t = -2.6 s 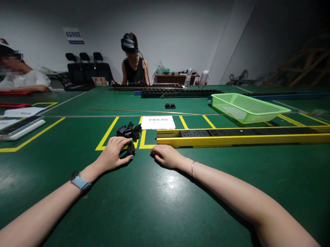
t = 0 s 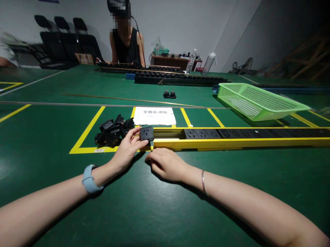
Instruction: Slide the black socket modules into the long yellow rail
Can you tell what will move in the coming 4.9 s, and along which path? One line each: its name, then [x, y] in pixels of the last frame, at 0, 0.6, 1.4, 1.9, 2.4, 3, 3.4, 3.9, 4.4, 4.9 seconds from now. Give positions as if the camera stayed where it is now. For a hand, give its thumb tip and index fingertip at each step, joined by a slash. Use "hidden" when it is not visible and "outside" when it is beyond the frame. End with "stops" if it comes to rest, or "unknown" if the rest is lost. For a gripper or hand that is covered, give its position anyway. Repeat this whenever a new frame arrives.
black socket module: [147, 134] [148, 135] [148, 136] [150, 135] [153, 135] [159, 134] [164, 134] [170, 134] [175, 134] [180, 134]
left hand: [148, 140]/[144, 128] [149, 141]/[145, 128] [149, 141]/[146, 128] [150, 141]/[146, 127] [151, 142]/[146, 133] [145, 135]/[149, 137] unknown

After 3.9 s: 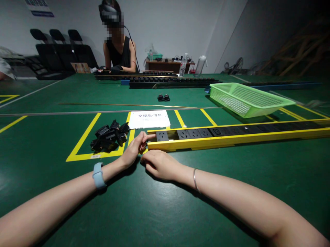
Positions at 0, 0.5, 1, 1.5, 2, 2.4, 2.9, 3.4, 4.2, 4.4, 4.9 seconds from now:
long yellow rail: [236, 134] [236, 134] [238, 134] [241, 134] [238, 134] [240, 136] [223, 142] [216, 142] [212, 143] stops
black socket module: [162, 136] [166, 136] [171, 135] [174, 135] [171, 135] [172, 136] [148, 143] [137, 145] stops
left hand: [144, 131]/[145, 145] [148, 131]/[156, 139] [153, 128]/[159, 140] [160, 133]/[161, 141] [165, 147]/[164, 143] [164, 146]/[167, 143] [137, 156]/[140, 151] [125, 157]/[129, 153] stops
right hand: [147, 164]/[143, 166] [147, 164]/[143, 165] [147, 165]/[144, 165] [147, 164]/[146, 165] [187, 155]/[179, 153] [217, 140]/[212, 134] [196, 147]/[190, 143] [182, 152]/[181, 146] stops

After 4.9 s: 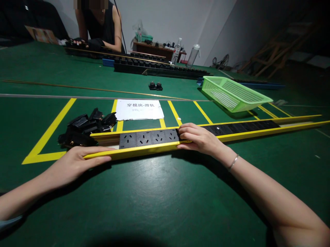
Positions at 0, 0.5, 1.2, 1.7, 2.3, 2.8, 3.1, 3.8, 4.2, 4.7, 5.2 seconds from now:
right hand: [179, 147]/[180, 142] [180, 148]/[185, 143] [182, 146]/[185, 144] [194, 133]/[193, 142] [199, 133]/[197, 142] [185, 140]/[182, 140] [123, 160]/[118, 154] [116, 156]/[117, 155] [125, 156]/[125, 154] [140, 153]/[137, 150] [143, 154]/[140, 149]

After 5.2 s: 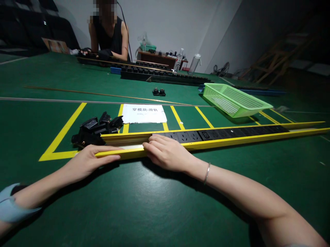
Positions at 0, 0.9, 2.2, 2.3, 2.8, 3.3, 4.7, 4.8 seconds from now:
long yellow rail: [213, 139] [229, 135] [217, 133] stops
black socket module: hidden [116, 122] [127, 122] [129, 125] [133, 127] [131, 131] [134, 131] [135, 132]
left hand: [120, 156]/[124, 149] [146, 141]/[149, 137] [131, 136]/[136, 123] [132, 136]/[135, 122] [133, 136]/[134, 129] [135, 140]/[138, 129] [140, 138]/[134, 124] [141, 140]/[135, 125]
right hand: [149, 154]/[146, 149] [157, 149]/[155, 139] [162, 142]/[167, 140] [162, 141]/[166, 140] [163, 141]/[167, 140] [163, 141]/[167, 140] [156, 157]/[153, 158] [156, 158]/[153, 158]

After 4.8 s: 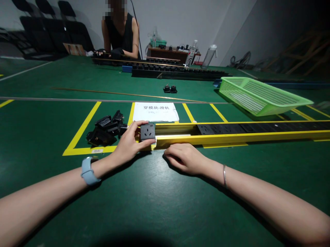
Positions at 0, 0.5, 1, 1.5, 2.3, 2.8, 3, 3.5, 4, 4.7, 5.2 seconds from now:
black socket module: [147, 132] [148, 129] [148, 131] [149, 132] [151, 132] [152, 131] [153, 132] [160, 131] [162, 131] [162, 130] [168, 130]
left hand: [154, 140]/[148, 124] [152, 138]/[147, 121] [152, 140]/[147, 125] [153, 141]/[148, 126] [153, 141]/[152, 124] [154, 140]/[150, 123] [153, 140]/[151, 123] [153, 143]/[153, 123] [154, 144]/[151, 119] [149, 134]/[149, 122] [152, 141]/[154, 124]
right hand: [169, 158]/[165, 158] [169, 158]/[165, 158] [169, 158]/[165, 158] [169, 158]/[165, 158] [168, 158]/[165, 158] [168, 158]/[165, 158] [168, 158]/[165, 158] [169, 156]/[161, 143] [169, 152]/[161, 134] [169, 152]/[162, 134] [169, 151]/[168, 132]

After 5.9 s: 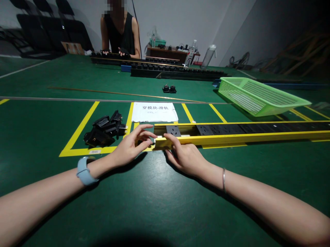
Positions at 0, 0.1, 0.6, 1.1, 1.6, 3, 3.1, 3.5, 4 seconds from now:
black socket module: [173, 131] [174, 131] [178, 130] [184, 131] [190, 130] stops
black socket module: [121, 130] [121, 130] [121, 130] [121, 130] hidden [139, 126] [139, 126] [144, 127] [144, 127]
left hand: [151, 142]/[154, 128] [151, 141]/[154, 128] [152, 141]/[153, 129] [149, 138]/[151, 128] [138, 130]/[138, 121] [141, 134]/[142, 123] [141, 134]/[141, 122] [143, 136]/[143, 122] [143, 136]/[143, 121]
right hand: [168, 151]/[166, 135] [168, 151]/[167, 135] [169, 149]/[170, 136] [172, 147]/[175, 135] [173, 145]/[179, 134] [172, 147]/[171, 137] stops

